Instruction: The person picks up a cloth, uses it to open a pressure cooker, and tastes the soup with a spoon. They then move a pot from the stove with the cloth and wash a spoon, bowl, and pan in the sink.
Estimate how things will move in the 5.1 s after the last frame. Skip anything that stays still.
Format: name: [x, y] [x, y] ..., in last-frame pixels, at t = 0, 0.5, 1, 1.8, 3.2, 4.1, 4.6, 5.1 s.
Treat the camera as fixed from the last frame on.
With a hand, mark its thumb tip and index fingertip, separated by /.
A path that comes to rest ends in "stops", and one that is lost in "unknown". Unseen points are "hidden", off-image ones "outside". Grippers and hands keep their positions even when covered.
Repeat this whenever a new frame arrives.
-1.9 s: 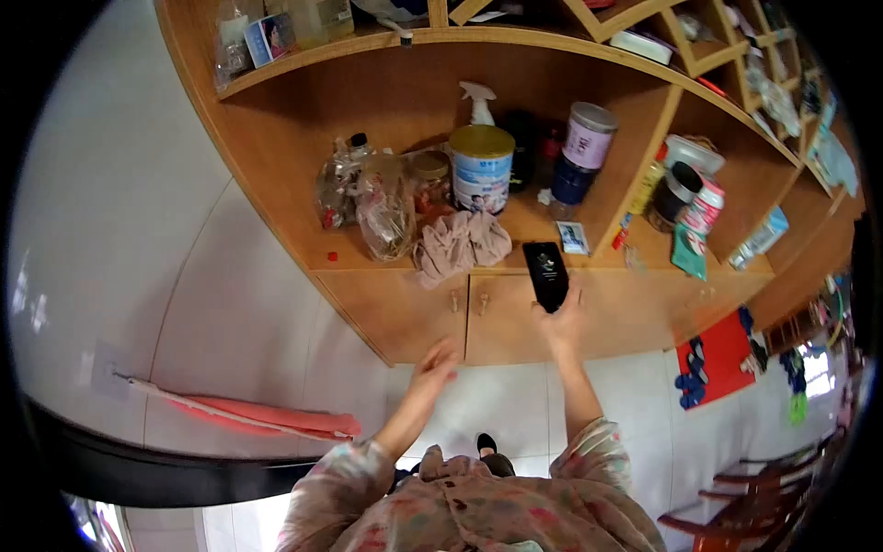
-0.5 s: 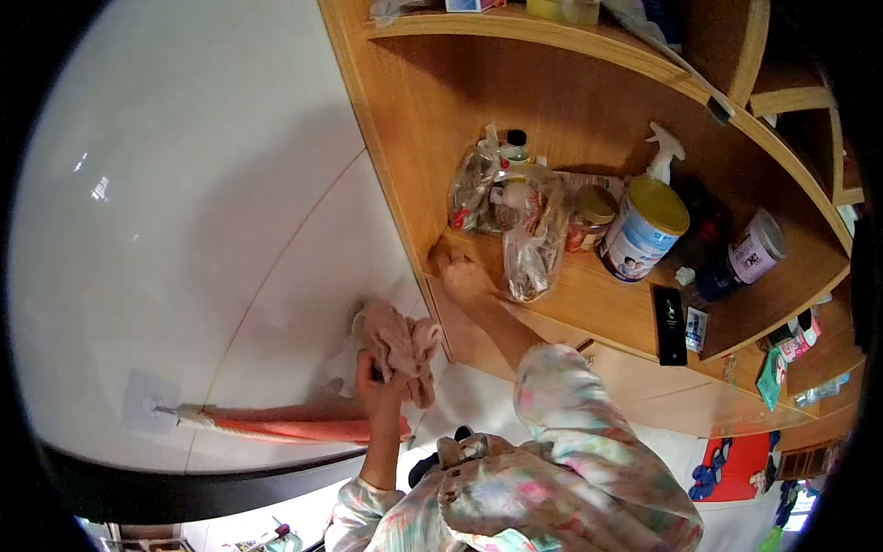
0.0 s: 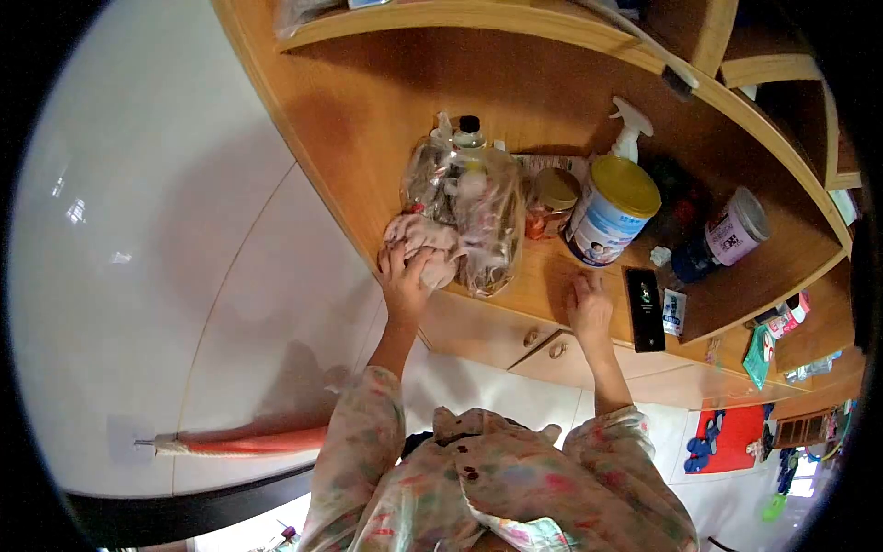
pink cloth: [422, 246] [419, 254] [417, 266] [349, 476] [276, 550] [218, 390] [254, 313] [263, 314]
left hand: [417, 272]/[426, 252] [418, 275]/[423, 249] [419, 293]/[421, 271] [299, 531]/[300, 514] outside [175, 422]/[176, 402] [176, 372]/[186, 357] [167, 396]/[172, 394]
right hand: [578, 290]/[576, 279] [578, 295]/[578, 283] [578, 300]/[584, 285] [358, 520]/[343, 496] outside [183, 408]/[187, 391] [193, 323]/[190, 306] [192, 350]/[192, 344]

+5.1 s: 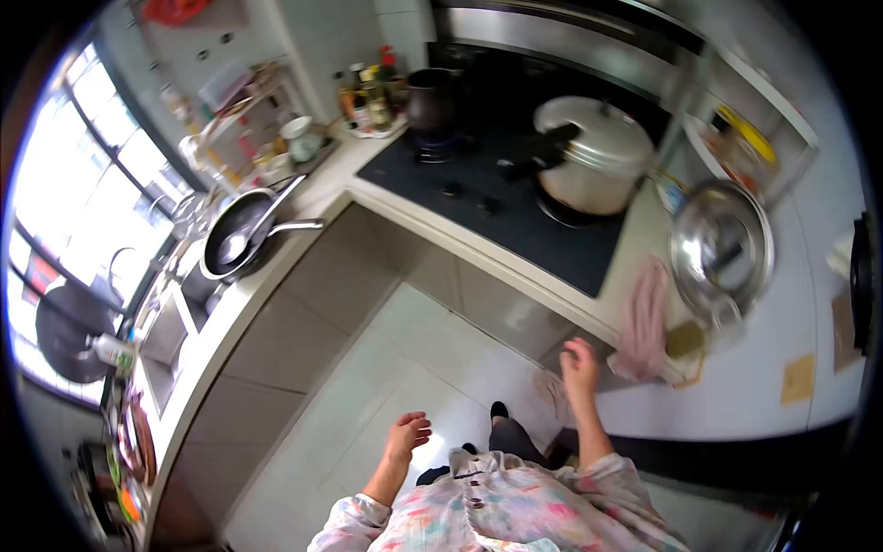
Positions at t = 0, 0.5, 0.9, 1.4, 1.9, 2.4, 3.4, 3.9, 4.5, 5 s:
pressure cooker lid with black handle: [593, 135] [593, 135] [593, 135] [593, 135] [593, 135] [593, 135] [597, 143] [597, 146] [618, 133] [675, 160]
pressure cooker pot: [586, 179] [586, 179] [586, 179] [586, 179] [586, 179] [586, 179] [569, 180] [570, 183] [575, 165] [587, 157]
left hand: [423, 419]/[424, 414] [436, 349]/[438, 345] [385, 330]/[389, 326] [239, 333]/[239, 328] [159, 335]/[161, 333] [265, 319]/[266, 313] [524, 148]/[532, 163] [537, 159]/[544, 166] [536, 164]/[543, 167] [527, 170]/[536, 173]
right hand: [566, 354]/[568, 344] [520, 268]/[522, 254] [474, 249]/[472, 245] [220, 330]/[223, 336] [173, 327]/[171, 312] [319, 292]/[325, 285] [519, 154]/[554, 143] [558, 153]/[563, 157] [607, 140]/[604, 139] [652, 170]/[650, 165]

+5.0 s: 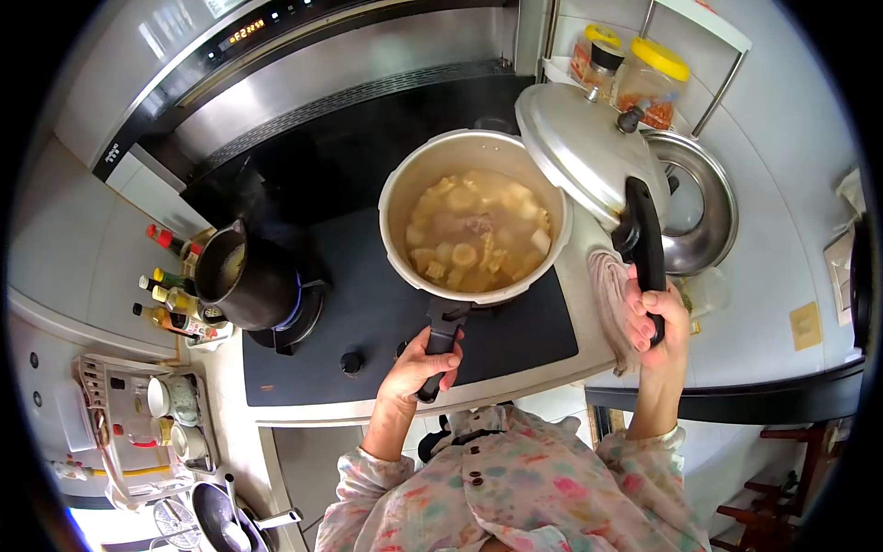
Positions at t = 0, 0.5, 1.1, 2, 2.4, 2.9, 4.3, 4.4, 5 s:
pressure cooker lid with black handle: [590, 155] [561, 152] [522, 166] [191, 453] [206, 438] [230, 409] [238, 393] stops
dark wok with steel handle: [225, 519] [225, 519] [225, 519] [225, 519] [235, 537] [228, 529] stops
white soup spoon: hidden hidden hidden hidden hidden hidden [184, 453] [183, 453] [156, 445]
left hand: [458, 363]/[459, 336] [455, 364]/[458, 336] [463, 348]/[467, 324] [287, 531]/[278, 519] outside outside [176, 457]/[175, 452] [176, 461]/[176, 457] [152, 469]/[151, 465]
right hand: [651, 296]/[634, 271] [643, 313]/[624, 280] [607, 319]/[589, 286] [306, 523]/[284, 511] [261, 488]/[253, 482] [275, 452]/[273, 442] [296, 430]/[289, 416] [294, 431]/[288, 418] [304, 442]/[293, 429]

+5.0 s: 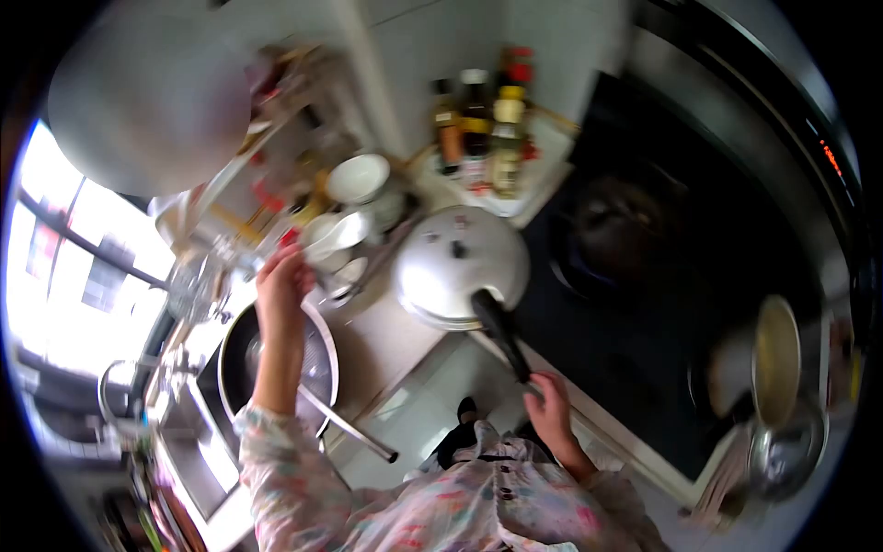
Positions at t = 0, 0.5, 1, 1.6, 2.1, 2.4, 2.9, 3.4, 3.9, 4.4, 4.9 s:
white soup spoon: [339, 235] [770, 328] [799, 352] [794, 346] [797, 356] [785, 348] [429, 207] [315, 242] hidden hidden hidden
left hand: [296, 254]/[299, 247] [762, 315]/[759, 303] [795, 337]/[795, 334] [789, 332]/[790, 329] [794, 345]/[794, 342] [776, 335]/[777, 330] [401, 255]/[388, 242] [325, 252]/[314, 248] [231, 418]/[241, 406] [255, 531]/[260, 521] outside
right hand: [529, 395]/[536, 377] [613, 462]/[619, 453] [655, 477]/[659, 470] [658, 471]/[662, 468] [656, 471]/[659, 467] [650, 470]/[653, 467] [577, 457]/[576, 453] [486, 424]/[484, 419] [430, 473]/[427, 471] [366, 532]/[365, 528] [208, 517]/[198, 510]

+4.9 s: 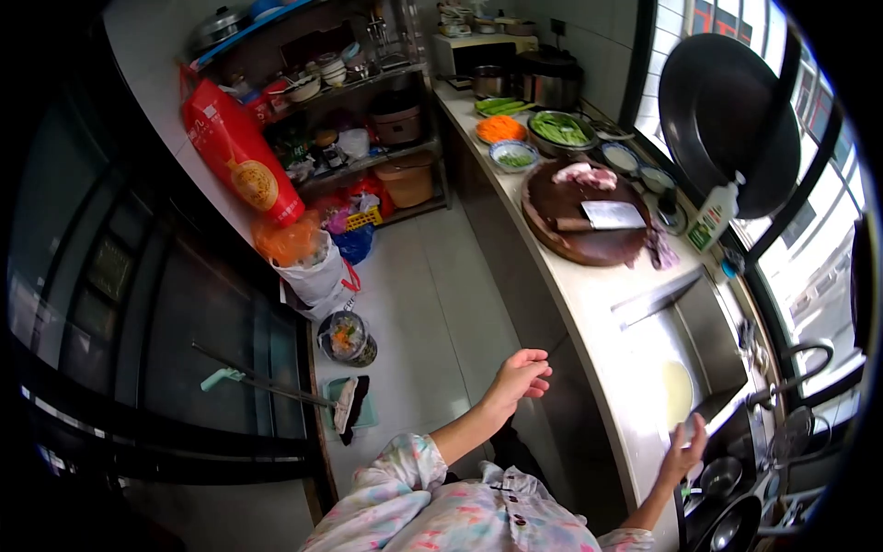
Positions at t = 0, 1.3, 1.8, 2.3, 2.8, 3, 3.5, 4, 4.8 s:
small metal spoon: hidden hidden hidden hidden [305, 87] [299, 77] [277, 75] [255, 152] [385, 339]
left hand: [546, 362]/[546, 357] [298, 107]/[295, 113] [291, 83]/[289, 86] [300, 82]/[302, 81] [299, 87]/[301, 86] [292, 82]/[295, 78] [277, 83]/[277, 82] [252, 146]/[250, 151] [407, 358]/[407, 370]
right hand: [682, 429]/[695, 417] [409, 113]/[410, 111] [363, 91]/[361, 89] [320, 79]/[319, 77] [320, 80]/[319, 77] [318, 80]/[317, 78] [309, 85]/[307, 84] [275, 144]/[275, 148] [358, 312]/[365, 324]

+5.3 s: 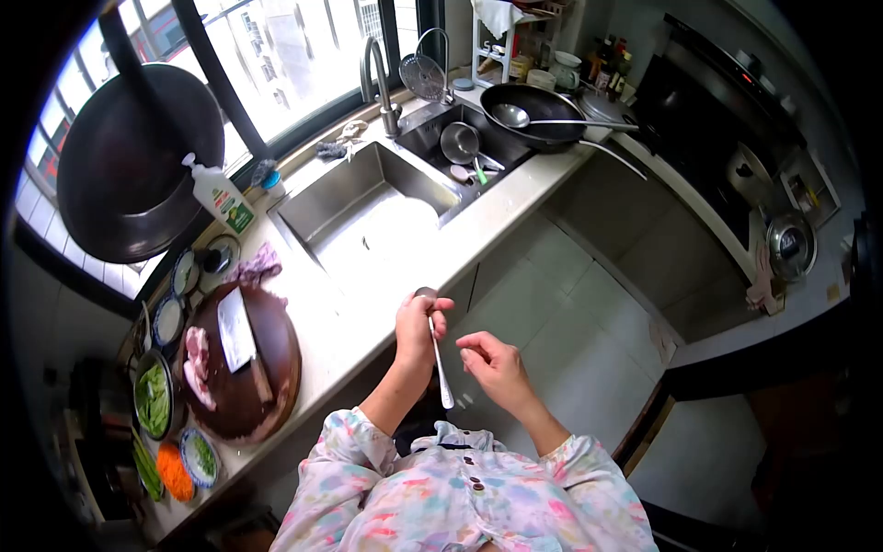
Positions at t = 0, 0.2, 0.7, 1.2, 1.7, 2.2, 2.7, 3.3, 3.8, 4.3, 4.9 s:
small metal spoon: [436, 345] [419, 282] [386, 189] [389, 154] [390, 171] [422, 150] [432, 115] [419, 109] [444, 107] [428, 124] [434, 107]
thin gooseneck faucet: [435, 30] [435, 30] [435, 30] [435, 30] [435, 30] [435, 30] [432, 31] [432, 24] [443, 26] [440, 45] [453, 22]
left hand: [429, 304]/[434, 296] [410, 238]/[417, 236] [377, 165]/[374, 161] [365, 136]/[375, 139] [374, 154]/[376, 155] [416, 139]/[416, 137] [423, 102]/[419, 103] [413, 97]/[412, 101] [442, 99]/[441, 99] [427, 122]/[421, 114] [423, 115]/[421, 116]
right hand: [467, 352]/[462, 346] [440, 266]/[436, 260] [405, 127]/[406, 126] [388, 102]/[393, 107] [385, 104]/[376, 100] [450, 90]/[448, 93] [442, 99]/[443, 102] [429, 43]/[419, 38] [445, 40]/[436, 43] [449, 99]/[448, 99] [464, 104]/[448, 90]

